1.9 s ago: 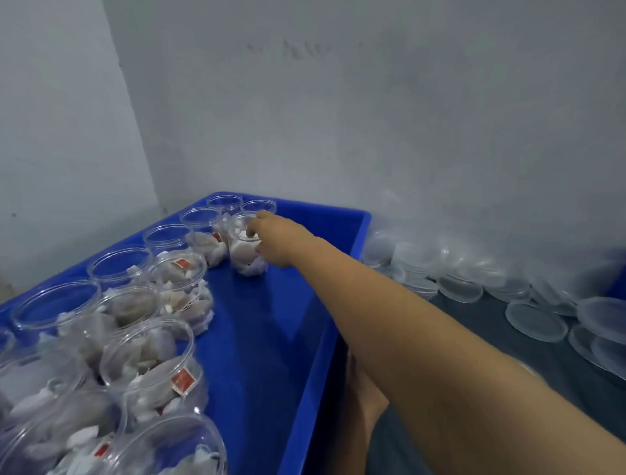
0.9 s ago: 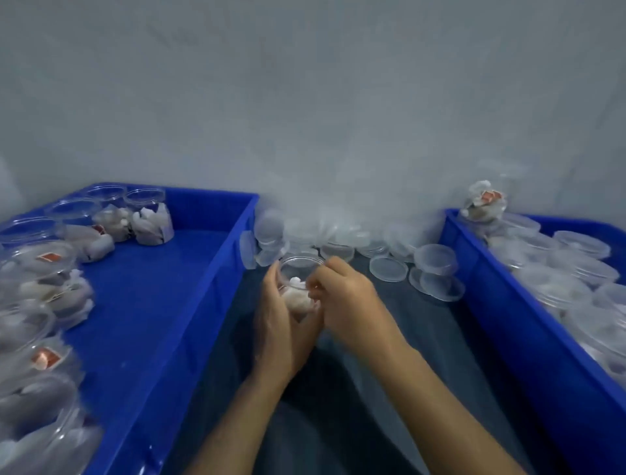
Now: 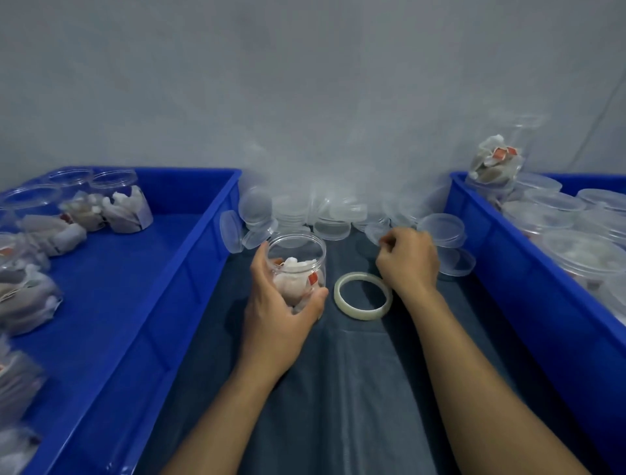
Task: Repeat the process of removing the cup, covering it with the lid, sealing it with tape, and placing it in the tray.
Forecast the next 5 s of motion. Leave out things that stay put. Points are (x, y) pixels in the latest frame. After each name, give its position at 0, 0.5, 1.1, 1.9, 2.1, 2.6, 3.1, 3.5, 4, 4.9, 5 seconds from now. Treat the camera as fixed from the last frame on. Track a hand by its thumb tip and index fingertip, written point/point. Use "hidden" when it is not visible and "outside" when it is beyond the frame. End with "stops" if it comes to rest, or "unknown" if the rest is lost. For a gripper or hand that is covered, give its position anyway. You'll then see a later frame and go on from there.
clear plastic cup of tea bags: (297, 273) (293, 278) (295, 283) (296, 284) (296, 284) (294, 283) (295, 283) (301, 295) (306, 288) stops
translucent round plastic lid: (387, 238) (323, 215) (300, 238) (294, 247) (294, 247) (292, 248) (301, 247) (305, 256) (320, 258) (312, 257) (313, 256)
left hand: (323, 289)/(265, 241) (318, 281)/(259, 235) (298, 268)/(263, 234) (292, 265)/(267, 239) (291, 264)/(272, 240) (316, 273)/(276, 236) (328, 281)/(270, 230) (322, 284)/(288, 243) (337, 291)/(287, 241) stops
right hand: (393, 247)/(384, 247) (344, 189)/(329, 180) (331, 224)/(310, 227) (298, 235)/(289, 232) (295, 237)/(288, 235) (287, 241)/(288, 236) (298, 255)/(287, 233) (309, 270)/(287, 243) (293, 256)/(305, 242) (294, 254)/(299, 241) (307, 278)/(286, 228)

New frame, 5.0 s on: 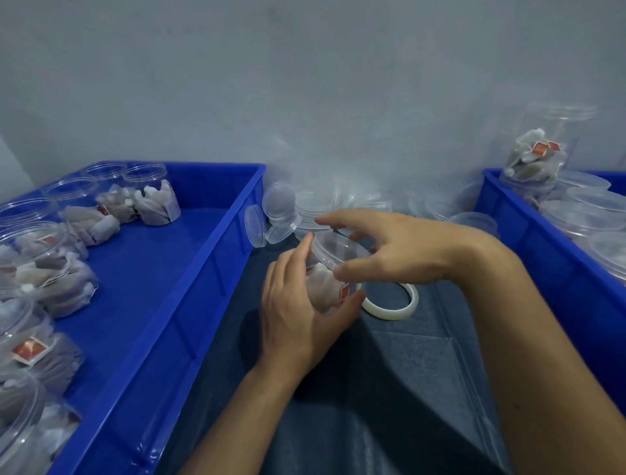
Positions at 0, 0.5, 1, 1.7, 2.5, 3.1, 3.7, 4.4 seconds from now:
translucent round plastic lid: (340, 251) (334, 249) (330, 252) stops
roll of clear tape: (388, 296) (388, 296) (388, 296) (387, 296) (365, 249) (373, 253) (386, 251) (378, 253)
left hand: (361, 288)/(311, 236) (360, 288)/(312, 237) (358, 292)/(323, 246) (352, 284)/(304, 243) (361, 275)/(334, 221) (356, 273)/(339, 237) (355, 273)/(350, 271) (346, 278)/(341, 283)
right hand: (333, 274)/(312, 223) (308, 259)/(331, 245) (311, 272)/(331, 242) (376, 286)/(375, 280) (376, 284)/(367, 283) (380, 281)/(376, 283) (379, 278)/(376, 280) (375, 283)/(372, 285)

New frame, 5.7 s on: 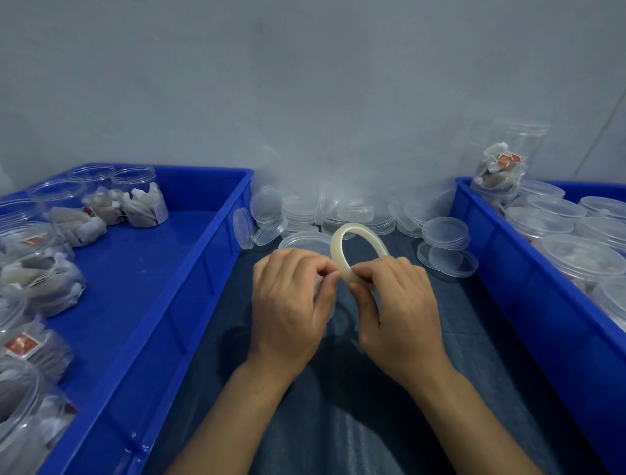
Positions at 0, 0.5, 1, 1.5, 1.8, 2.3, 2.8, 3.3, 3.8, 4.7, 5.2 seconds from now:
clear plastic cup of tea bags: (313, 278) (313, 278) (313, 278) (313, 278) (313, 278) (313, 278) (313, 278) (313, 278) (313, 278) (303, 276) (300, 276)
roll of clear tape: (360, 256) (362, 256) (359, 258) (369, 262) (376, 267) (379, 267) (382, 268) (377, 271) (374, 267) (363, 273) hidden
left hand: (331, 269)/(329, 276) (340, 273)/(333, 272) (332, 269)/(329, 274) (327, 270)/(325, 280) (329, 272)/(328, 280) (340, 276)/(334, 263) (338, 272)/(334, 277) (333, 275)/(327, 283) (318, 279)/(315, 284) (300, 276)/(299, 279) (294, 275)/(295, 280)
right hand: (360, 281)/(359, 282) (358, 278)/(357, 280) (359, 279)/(358, 280) (354, 278)/(359, 280) (357, 276)/(364, 279) (356, 280)/(367, 280) (360, 279)/(370, 280) (352, 276)/(359, 258) (340, 273)/(342, 244) (340, 266)/(341, 242) (334, 260)/(333, 250)

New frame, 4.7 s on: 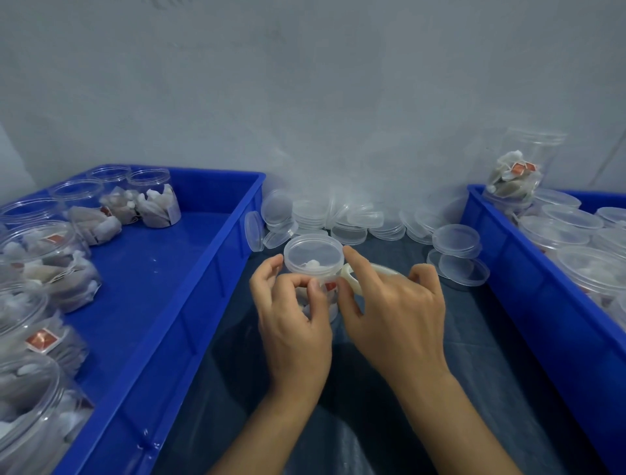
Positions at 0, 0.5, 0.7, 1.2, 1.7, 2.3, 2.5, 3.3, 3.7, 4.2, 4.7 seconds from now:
clear plastic cup of tea bags: (315, 282) (313, 282) (313, 282) (314, 283) (313, 283) (311, 290) (310, 294) (319, 304) (323, 308) (325, 306) (320, 305)
translucent round plastic lid: (314, 255) (313, 254) (314, 253) (314, 252) (314, 253) (311, 252) (310, 254) (321, 260) (328, 263) (330, 262) (323, 261)
roll of clear tape: (374, 280) hidden hidden hidden hidden hidden (362, 275) (376, 273) (381, 279) stops
left hand: (311, 281)/(310, 284) (305, 280)/(306, 285) (305, 280)/(306, 285) (306, 276)/(286, 272) (319, 273)/(293, 244) (308, 266)/(292, 247) (309, 263)/(293, 252) (317, 260)/(308, 262) (323, 263)/(314, 264) (328, 260)/(327, 267) (311, 253)/(316, 268)
right hand: (350, 273)/(353, 248) (345, 266)/(344, 256) (343, 267)/(345, 258) (342, 266)/(345, 259) (341, 266)/(345, 260) (349, 271)/(341, 254) (355, 269)/(347, 256) (367, 266)/(368, 252) (366, 271)/(365, 252) (372, 272)/(361, 262) (368, 278)/(357, 251)

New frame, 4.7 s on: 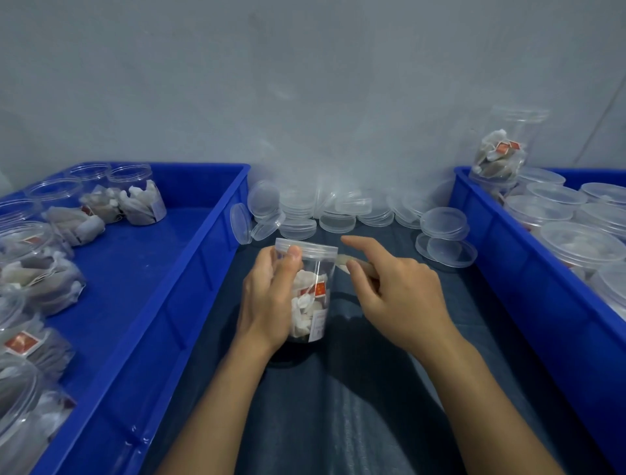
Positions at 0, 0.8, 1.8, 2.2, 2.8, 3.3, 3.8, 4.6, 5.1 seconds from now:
translucent round plastic lid: (307, 249) (317, 256) (322, 251) (321, 250) (325, 253) (321, 252) (324, 251) (321, 250) (319, 253)
left hand: (294, 241)/(301, 257) (295, 249)/(311, 261) (314, 249)/(301, 249) (311, 246)/(300, 248) (311, 244)/(305, 251) (329, 252)/(295, 239) (328, 255)/(296, 237) (315, 249)/(302, 241) (333, 254)/(291, 250)
right hand: (353, 263)/(342, 237) (354, 271)/(337, 243) (361, 263)/(347, 253) (364, 260)/(352, 251) (355, 266)/(346, 252) (350, 267)/(345, 256) (362, 269)/(346, 242) (353, 268)/(345, 253) (345, 267)/(341, 256)

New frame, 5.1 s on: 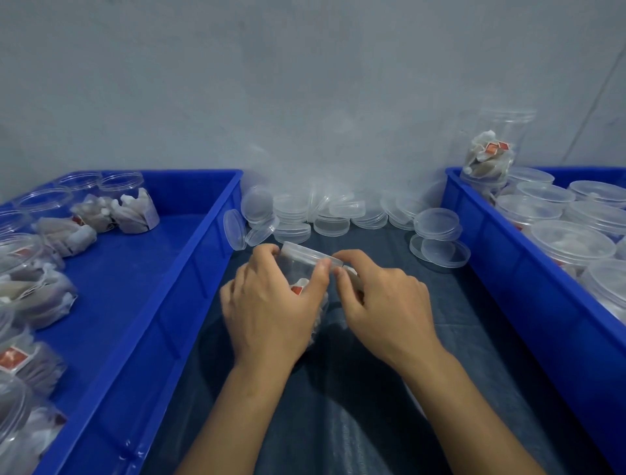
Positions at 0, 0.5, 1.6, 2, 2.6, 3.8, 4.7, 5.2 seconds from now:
clear plastic cup of tea bags: (303, 295) (299, 292) (310, 299) (307, 299) (308, 302) (300, 302) (306, 307) (308, 292)
left hand: (326, 259)/(284, 255) (319, 260)/(289, 252) (321, 262)/(292, 241) (323, 261)/(295, 237) (313, 257)/(299, 239) (314, 257)/(291, 236) (311, 259)/(300, 238) (329, 264)/(296, 239)
right hand: (339, 272)/(335, 260) (351, 270)/(335, 246) (352, 270)/(340, 256) (356, 276)/(331, 247) (357, 269)/(342, 252) (346, 274)/(334, 250) (347, 274)/(336, 255) (345, 271)/(337, 258)

